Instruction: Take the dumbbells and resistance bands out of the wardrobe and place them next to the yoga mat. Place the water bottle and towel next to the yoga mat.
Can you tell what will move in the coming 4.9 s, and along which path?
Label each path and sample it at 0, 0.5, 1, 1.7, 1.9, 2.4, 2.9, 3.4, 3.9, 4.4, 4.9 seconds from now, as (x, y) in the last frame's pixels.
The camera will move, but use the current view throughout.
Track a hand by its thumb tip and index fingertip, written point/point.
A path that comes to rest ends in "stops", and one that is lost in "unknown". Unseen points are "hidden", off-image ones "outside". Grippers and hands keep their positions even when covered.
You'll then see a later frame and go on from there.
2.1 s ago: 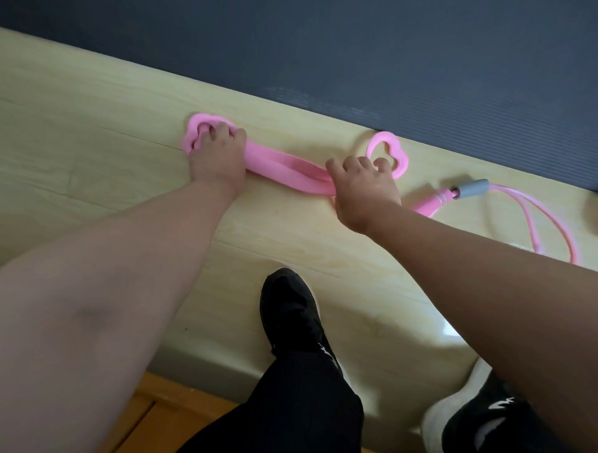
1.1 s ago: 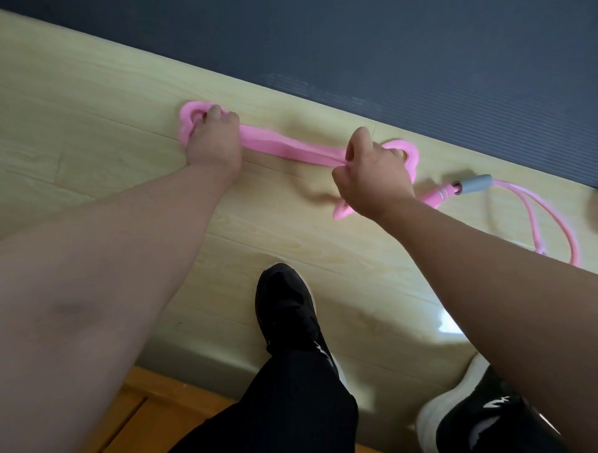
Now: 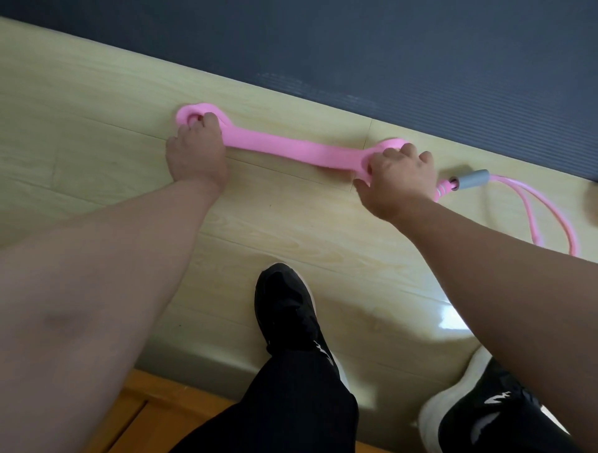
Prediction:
pink resistance band with heart-shaped handles: (294, 149) (294, 151) (300, 146) (301, 145) (300, 142) (295, 127) (300, 127) hidden hidden hidden hidden
left hand: (209, 149)/(206, 131) (210, 151)/(198, 125) (220, 148)/(205, 132) (210, 150)/(205, 123) (205, 142)/(204, 113) (202, 132)/(201, 97) (231, 127)/(224, 104) unknown
right hand: (360, 173)/(374, 172) (359, 176)/(368, 171) (372, 168)/(386, 156) (405, 182)/(399, 164) (402, 181)/(401, 157) (392, 170)/(393, 154) (362, 160)/(380, 151) unknown

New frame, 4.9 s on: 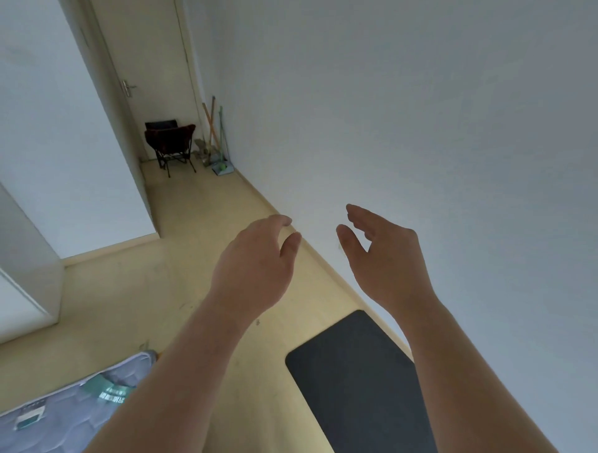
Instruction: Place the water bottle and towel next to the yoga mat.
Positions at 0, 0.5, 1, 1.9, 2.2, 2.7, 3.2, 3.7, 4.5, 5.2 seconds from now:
left hand: (295, 230)/(290, 213) (205, 173)/(206, 169) (118, 156)/(118, 157) outside outside outside outside outside outside outside
right hand: (342, 224)/(347, 201) (236, 165)/(241, 154) (145, 146)/(145, 139) outside outside outside outside outside outside outside

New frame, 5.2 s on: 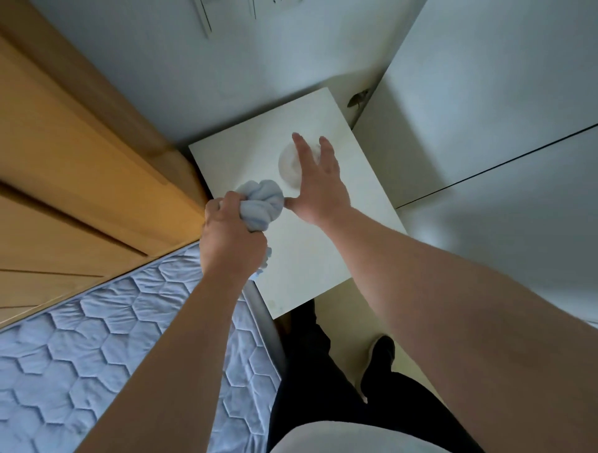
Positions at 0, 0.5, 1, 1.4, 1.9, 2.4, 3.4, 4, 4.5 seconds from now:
light blue towel: (257, 213) (270, 186) outside hidden hidden hidden hidden hidden hidden
clear water bottle with white lid: (297, 166) (327, 172) outside hidden hidden hidden hidden hidden hidden
left hand: (246, 232)/(244, 204) (264, 204)/(260, 176) outside unknown
right hand: (281, 203)/(297, 136) (323, 196)/(335, 144) outside unknown

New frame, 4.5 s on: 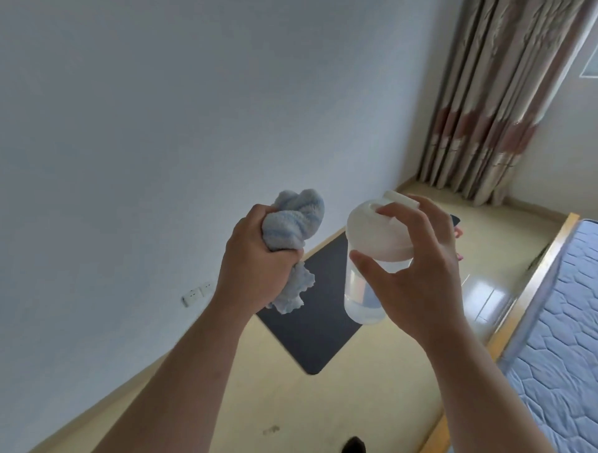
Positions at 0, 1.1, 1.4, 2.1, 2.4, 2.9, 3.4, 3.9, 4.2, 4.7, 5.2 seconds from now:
light blue towel: (292, 240) (497, 101) (521, 97) (513, 81) (501, 73) (476, 89) (468, 119) (453, 171) (452, 184) (450, 188) (448, 190)
clear water bottle with white lid: (374, 256) (558, 94) (572, 91) (554, 65) (529, 57) (480, 82) (458, 119) (438, 165) (432, 176) (430, 180) (433, 174)
left hand: (298, 246)/(287, 227) (497, 106)/(497, 94) (521, 102)/(521, 92) (513, 83)/(512, 78) (501, 75)/(499, 71) (481, 89)/(472, 90) (471, 114)/(461, 122) (456, 169)/(449, 173) (457, 182)/(450, 185) (456, 186)/(449, 189) (454, 189)/(447, 190)
right hand: (357, 260)/(379, 215) (544, 101)/(568, 78) (561, 97)/(578, 81) (548, 70)/(555, 55) (525, 62)/(529, 50) (480, 84)/(477, 74) (460, 122)/(449, 116) (441, 168)/(432, 164) (435, 179)/(427, 175) (433, 183)/(426, 178) (442, 176)/(437, 175)

